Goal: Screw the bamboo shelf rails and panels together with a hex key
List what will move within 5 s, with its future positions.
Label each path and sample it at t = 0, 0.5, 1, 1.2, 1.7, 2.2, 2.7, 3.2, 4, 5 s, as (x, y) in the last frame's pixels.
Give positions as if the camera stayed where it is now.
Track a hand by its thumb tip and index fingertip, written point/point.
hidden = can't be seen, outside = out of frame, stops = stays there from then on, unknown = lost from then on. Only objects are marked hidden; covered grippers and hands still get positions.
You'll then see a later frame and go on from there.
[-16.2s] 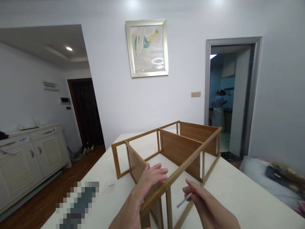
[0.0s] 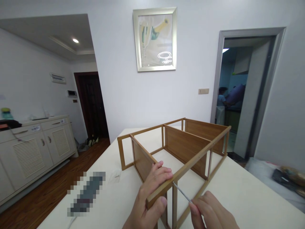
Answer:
bamboo shelf rack: (175, 158) (176, 158) (175, 156) (175, 156) (176, 152) (176, 145) stops
silver hex key: hidden (184, 193) (198, 201) (194, 201) (187, 203) (173, 195) (174, 204) (172, 196) (171, 191) (172, 189)
left hand: (166, 200)/(171, 175) (166, 196)/(171, 173) (166, 187)/(171, 168) (159, 200)/(151, 174) (164, 217)/(165, 214) (164, 192)/(165, 194) (163, 192)/(164, 191) (161, 191)/(162, 188) (161, 191)/(164, 189) (161, 192)/(164, 190)

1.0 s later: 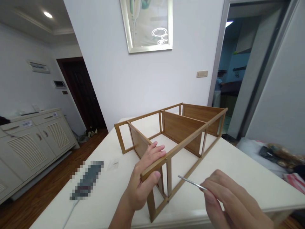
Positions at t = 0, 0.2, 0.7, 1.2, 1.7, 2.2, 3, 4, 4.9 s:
bamboo shelf rack: (170, 140) (171, 141) (173, 137) (173, 130) stops
silver hex key: (193, 183) (190, 182) (183, 182) (170, 176) (171, 183) (169, 176) (168, 172) stops
left hand: (161, 171)/(166, 153) (155, 183)/(147, 159) (162, 194)/(163, 192) (161, 174)/(163, 175) (160, 174)/(162, 172) (159, 172)/(160, 170) (159, 173)/(161, 171) stops
right hand: (206, 191)/(195, 190) (201, 190)/(192, 185) (190, 187)/(183, 183) (174, 178)/(171, 180) (176, 176)/(173, 179) (175, 175)/(174, 180) (173, 172)/(172, 176) (173, 170)/(172, 175) (172, 173)/(171, 177)

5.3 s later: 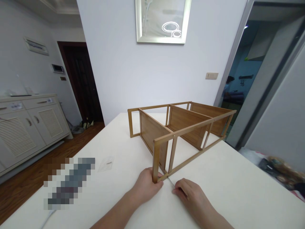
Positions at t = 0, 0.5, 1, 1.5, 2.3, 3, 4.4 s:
right hand: (175, 187)/(176, 190) (183, 191)/(175, 185) (183, 194)/(175, 192) (181, 187)/(180, 194) stops

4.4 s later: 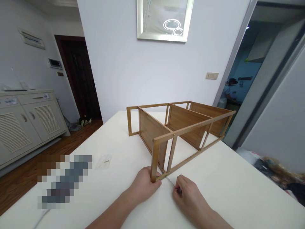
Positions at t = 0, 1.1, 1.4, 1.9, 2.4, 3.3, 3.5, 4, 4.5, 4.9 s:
silver hex key: (172, 183) (168, 182) (169, 182) (170, 182) (170, 182) (171, 184) (171, 182) (171, 182) (171, 186) (175, 189)
right hand: (180, 187)/(177, 191) (171, 190)/(169, 199) (175, 190)/(172, 199) (176, 189)/(174, 198) (175, 184)/(173, 185) (178, 186)/(176, 188) (180, 188)/(174, 185) (178, 185)/(176, 192) (179, 187)/(176, 196) (180, 186)/(176, 190)

